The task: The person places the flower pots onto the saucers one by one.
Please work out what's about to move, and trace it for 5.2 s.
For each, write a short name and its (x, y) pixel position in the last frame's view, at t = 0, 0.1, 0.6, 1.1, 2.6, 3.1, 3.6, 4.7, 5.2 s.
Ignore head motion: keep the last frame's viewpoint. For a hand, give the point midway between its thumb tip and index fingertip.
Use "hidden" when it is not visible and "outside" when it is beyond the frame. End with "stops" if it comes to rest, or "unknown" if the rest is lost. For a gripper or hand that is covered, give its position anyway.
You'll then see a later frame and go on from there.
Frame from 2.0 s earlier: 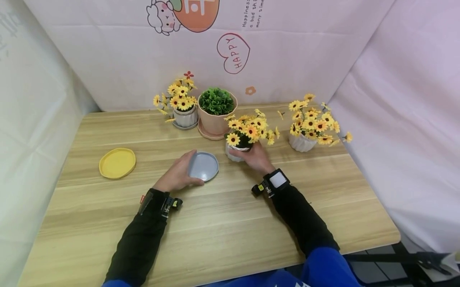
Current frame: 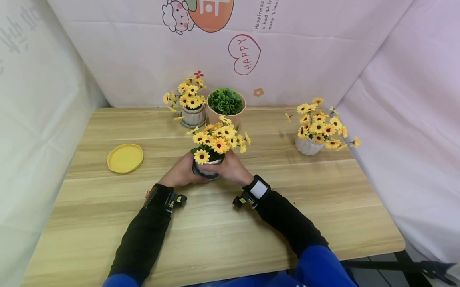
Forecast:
white pot of yellow daisies with green leaves: (213, 149) (212, 150) (213, 152) (214, 153) (194, 133) (189, 126) stops
gray saucer: (206, 171) (206, 171) (206, 172) (210, 172) (193, 153) (189, 147) (188, 144) stops
left hand: (213, 167) (212, 167) (213, 165) (212, 164) (192, 144) (190, 138) (189, 136) (137, 160) (131, 159)
right hand: (207, 154) (207, 156) (208, 158) (214, 168) (198, 147) (198, 137) (196, 135) (296, 155) (310, 135)

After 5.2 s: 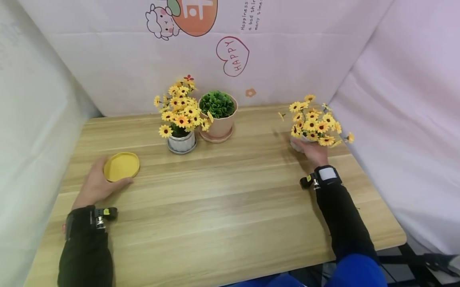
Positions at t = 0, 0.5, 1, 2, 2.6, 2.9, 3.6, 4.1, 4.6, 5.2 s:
yellow saucer: (121, 167) (123, 167) (134, 170) (174, 174) (194, 177) (203, 178) (212, 179) stops
white pot of sprawling yellow daisies: (311, 129) (310, 128) (310, 128) (310, 128) (309, 128) (308, 129) (300, 133) (290, 135) (282, 138) (271, 142)
left hand: (123, 168) (124, 166) (135, 170) (176, 174) (197, 176) (205, 177) (216, 178) unknown
right hand: (304, 133) (309, 129) (308, 129) (308, 130) (308, 130) (307, 131) (300, 137) (291, 147) (282, 152) (275, 154)

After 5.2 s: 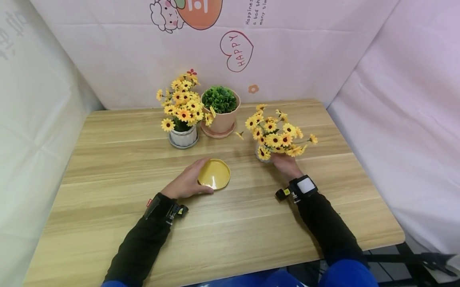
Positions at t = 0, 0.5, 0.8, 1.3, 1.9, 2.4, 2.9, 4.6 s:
white pot of sprawling yellow daisies: (273, 139) (266, 142) (263, 143) (258, 145) (255, 147) (252, 148) (250, 149) (231, 154)
right hand: (277, 151) (268, 156) (265, 158) (262, 156) (260, 164) (257, 168) (256, 164) (238, 174)

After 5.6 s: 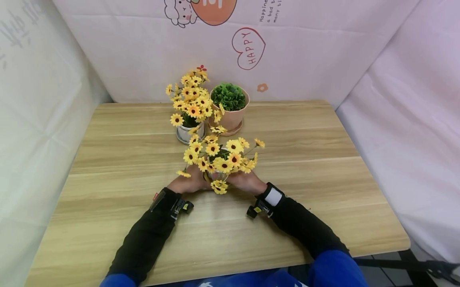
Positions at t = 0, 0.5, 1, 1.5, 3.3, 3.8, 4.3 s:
white pot of sprawling yellow daisies: (221, 160) (221, 162) (223, 162) (225, 162) hidden (268, 139) (271, 128)

